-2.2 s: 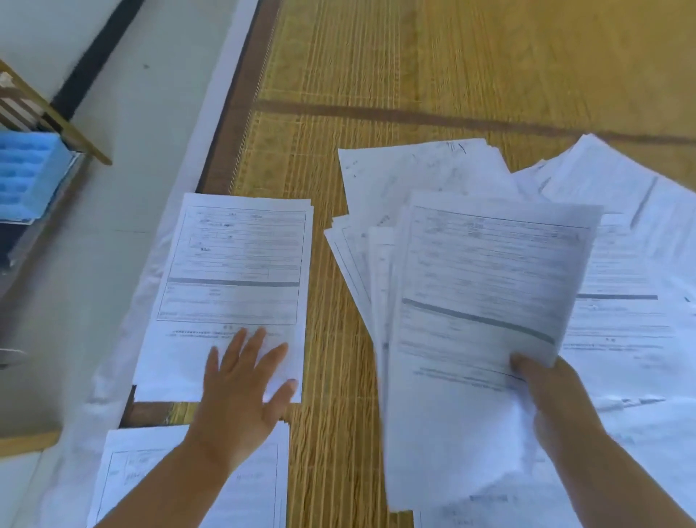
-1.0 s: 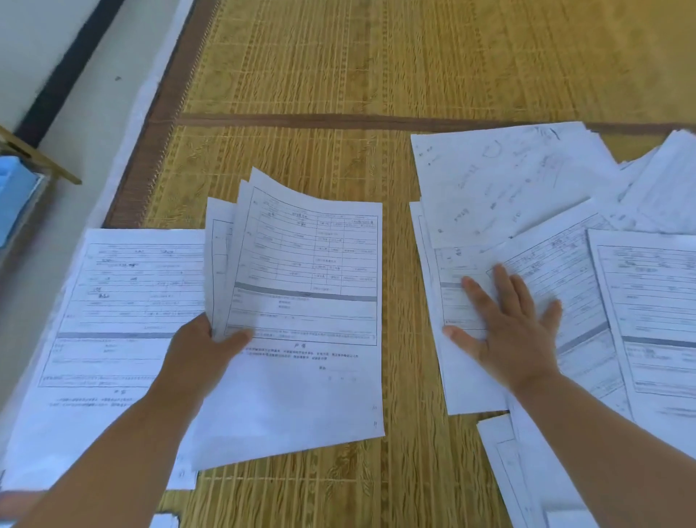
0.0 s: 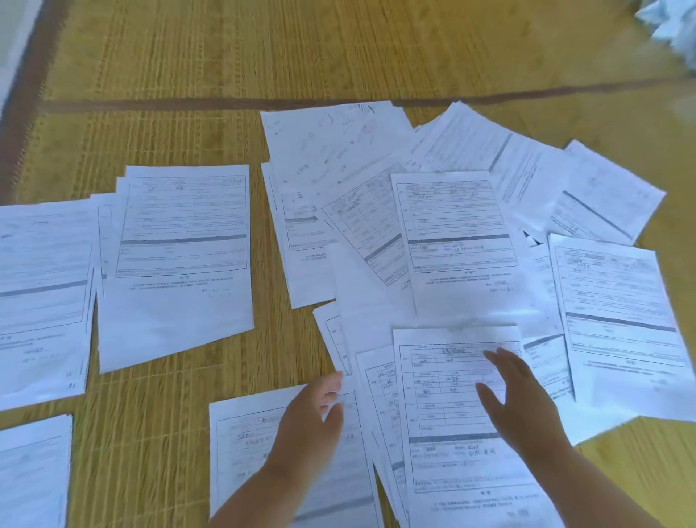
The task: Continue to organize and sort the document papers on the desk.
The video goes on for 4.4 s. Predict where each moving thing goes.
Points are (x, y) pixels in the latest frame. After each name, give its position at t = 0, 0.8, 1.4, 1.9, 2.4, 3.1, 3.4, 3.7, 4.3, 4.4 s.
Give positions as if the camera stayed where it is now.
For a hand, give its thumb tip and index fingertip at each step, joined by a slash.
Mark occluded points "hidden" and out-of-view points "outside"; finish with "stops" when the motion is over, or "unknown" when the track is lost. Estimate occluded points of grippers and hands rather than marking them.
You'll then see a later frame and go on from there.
printed form sheet: (459, 246) (438, 249) (416, 216) (497, 236) outside (626, 282) (507, 306) (523, 340) (633, 358) (640, 369)
printed form sheet: hidden hidden (490, 251) (490, 251) (490, 251) (553, 267) (527, 354) (526, 359) (613, 350) (628, 362)
left hand: (334, 398)/(347, 368) (443, 280)/(404, 264) (417, 251)/(423, 247) (486, 265)/(485, 261) (489, 315)/(479, 276) (509, 332)/(524, 331) (534, 420)/(579, 405) (535, 505)/(523, 483) outside outside
right hand: (479, 385)/(485, 351) (532, 266)/(540, 265) (555, 233)/(533, 256) (572, 271)/(571, 261) outside (654, 323)/(650, 323) (597, 351)/(590, 342) (635, 406)/(623, 391) (683, 452)/(674, 430) outside

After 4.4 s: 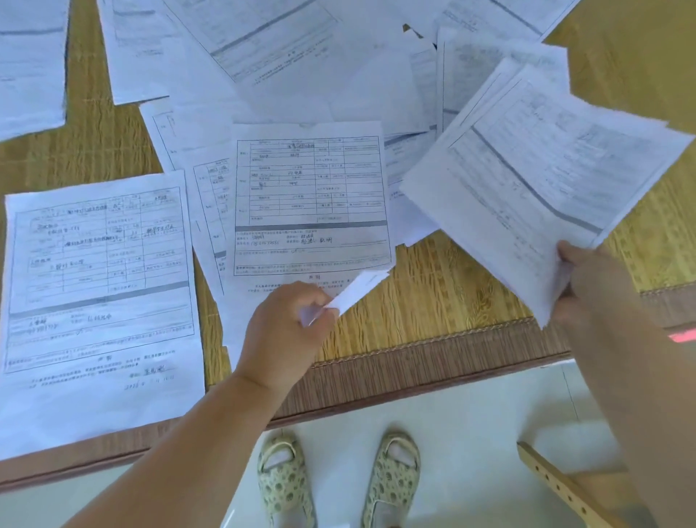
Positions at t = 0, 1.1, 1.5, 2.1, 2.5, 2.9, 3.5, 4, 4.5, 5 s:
printed form sheet: (541, 194) (566, 221) (580, 249) (459, 381) hidden hidden hidden hidden hidden hidden
printed form sheet: (470, 114) (508, 150) (507, 181) (334, 238) (330, 189) hidden hidden hidden hidden hidden
thin bunch of filled-in forms: (310, 229) (308, 227) (294, 220) (414, 266) (425, 254) (420, 258) (337, 204) (253, 237) (17, 310) (21, 299)
left hand: (331, 304)/(332, 312) (345, 313)/(334, 305) (320, 293)/(320, 299) (400, 380)/(415, 373) (362, 262)/(311, 219) (292, 167)/(307, 140) (276, 215)/(268, 195) (147, 323)/(146, 288) outside outside
right hand: (552, 243)/(554, 223) (583, 271)/(579, 267) (617, 297)/(608, 289) (490, 275)/(467, 297) (490, 273)/(479, 252) (567, 215)/(524, 172) (434, 252)/(423, 232) (338, 292)/(316, 276) (95, 420)/(78, 340) (174, 394)/(155, 311)

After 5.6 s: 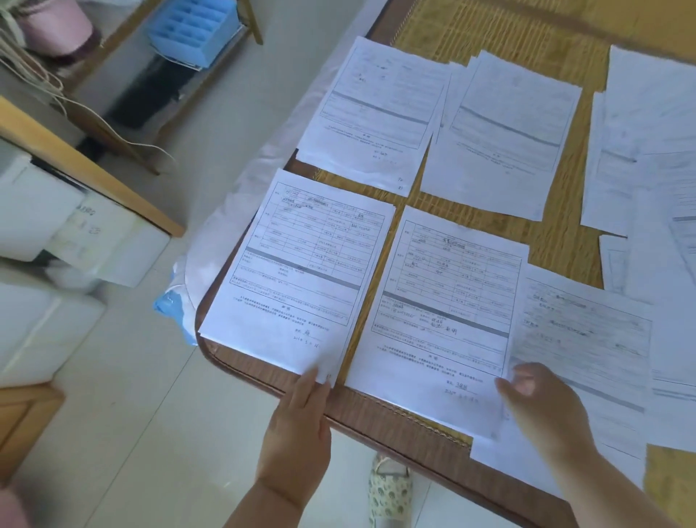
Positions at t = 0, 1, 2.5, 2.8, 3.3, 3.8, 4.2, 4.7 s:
thin bunch of filled-in forms: (444, 318) (478, 302) (296, 275) stops
handwritten form sheet: (582, 386) (582, 386) (543, 382) (546, 386) (559, 365) (593, 283) (512, 248) (458, 332)
left hand: (318, 429)/(332, 388) (414, 403)/(440, 343) (538, 499)/(560, 425) (541, 508)/(553, 432) (584, 490)/(569, 475) (332, 354)/(326, 326) (312, 388)/(305, 352) (303, 389)/(298, 352)
right hand: (498, 379)/(508, 379) (520, 370)/(508, 353) (674, 488)/(651, 465) (648, 484)/(636, 463) (622, 457)/(606, 460) (609, 386)/(604, 380) (516, 336)/(507, 326) (496, 411)/(486, 410)

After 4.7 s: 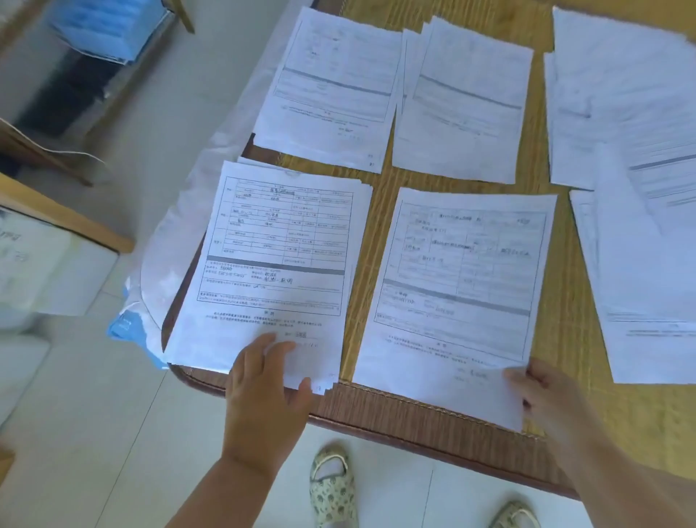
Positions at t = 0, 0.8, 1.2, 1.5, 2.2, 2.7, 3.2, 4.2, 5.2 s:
bunch of blank white sheets: (647, 256) (647, 256) (647, 256) (638, 253) (597, 241) (592, 236) (603, 237) stops
signed printed forms: (652, 343) (652, 343) (652, 343) (662, 335) (624, 332) (666, 342) stops
left hand: (304, 389)/(292, 350) (486, 343)/(472, 343) (602, 276)/(585, 250) (621, 279)/(594, 272) (595, 273)/(561, 256) (646, 340)/(637, 282) (657, 298)/(631, 304) (656, 272)/(638, 289) (656, 306)/(634, 315)
right hand: (506, 376)/(496, 377) (692, 331)/(686, 320) (693, 301)/(692, 261) outside/(692, 266) outside outside/(693, 342) outside (678, 310)/(666, 317) outside/(673, 292)

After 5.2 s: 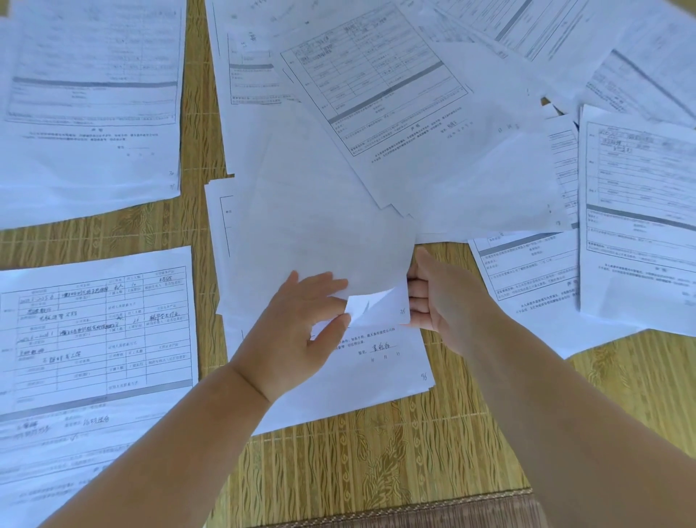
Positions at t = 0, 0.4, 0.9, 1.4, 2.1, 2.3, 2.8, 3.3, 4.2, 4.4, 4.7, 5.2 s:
fanned bunch of printed forms: (92, 96) (92, 96) (92, 96) (92, 96) (92, 96) (92, 96) (92, 96) (109, 103) (99, 104) (100, 103) (87, 97) (75, 96)
bunch of blank white sheets: (315, 223) (322, 224) (315, 283) (381, 380) (412, 279) (394, 189) (274, 57) (330, 88) (316, 120) (313, 123) (305, 127) (225, 138)
left hand: (344, 313)/(346, 321) (345, 305)/(354, 305) (236, 295)/(235, 276) (305, 418)/(311, 383) (327, 309)/(331, 303) (236, 303)/(238, 275) outside/(6, 152) (157, 191)/(151, 166) (142, 165)/(128, 116) (118, 148)/(112, 118) (86, 129)/(80, 123) (68, 114)/(80, 135)
right hand: (413, 253)/(385, 274) (403, 292)/(389, 285) (415, 345)/(396, 338) (422, 413)/(430, 388) (489, 273)/(482, 284) (425, 227)/(421, 231) (296, 76)/(292, 85) (346, 96)/(351, 92) (326, 115)/(344, 122) (324, 118)/(335, 124) (306, 115)/(333, 124) (247, 134)/(240, 127)

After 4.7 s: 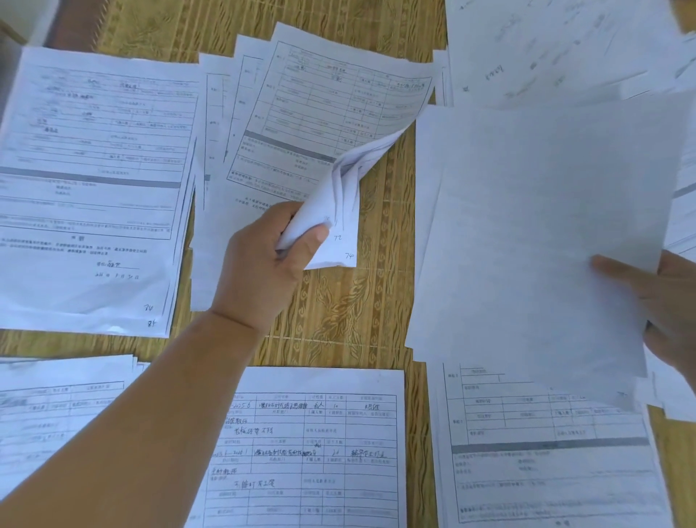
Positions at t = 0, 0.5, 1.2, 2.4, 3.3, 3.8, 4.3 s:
fanned bunch of printed forms: (304, 169) (293, 167) (297, 166) (277, 144) (336, 75) (334, 95) (339, 204)
bunch of blank white sheets: (544, 240) (437, 231) (422, 223) (435, 232) hidden hidden hidden
left hand: (322, 223)/(316, 215) (315, 211)/(306, 224) (311, 206)/(308, 242) (248, 169)/(262, 170) (173, 40)/(140, 4) (225, 112)/(219, 65) (271, 211)/(259, 162)
right hand: (602, 258)/(580, 242) (480, 241)/(474, 232) (465, 222)/(465, 224) (506, 267)/(483, 256) (448, 82)/(448, 42) (388, 86)/(388, 61) (399, 262)/(385, 253)

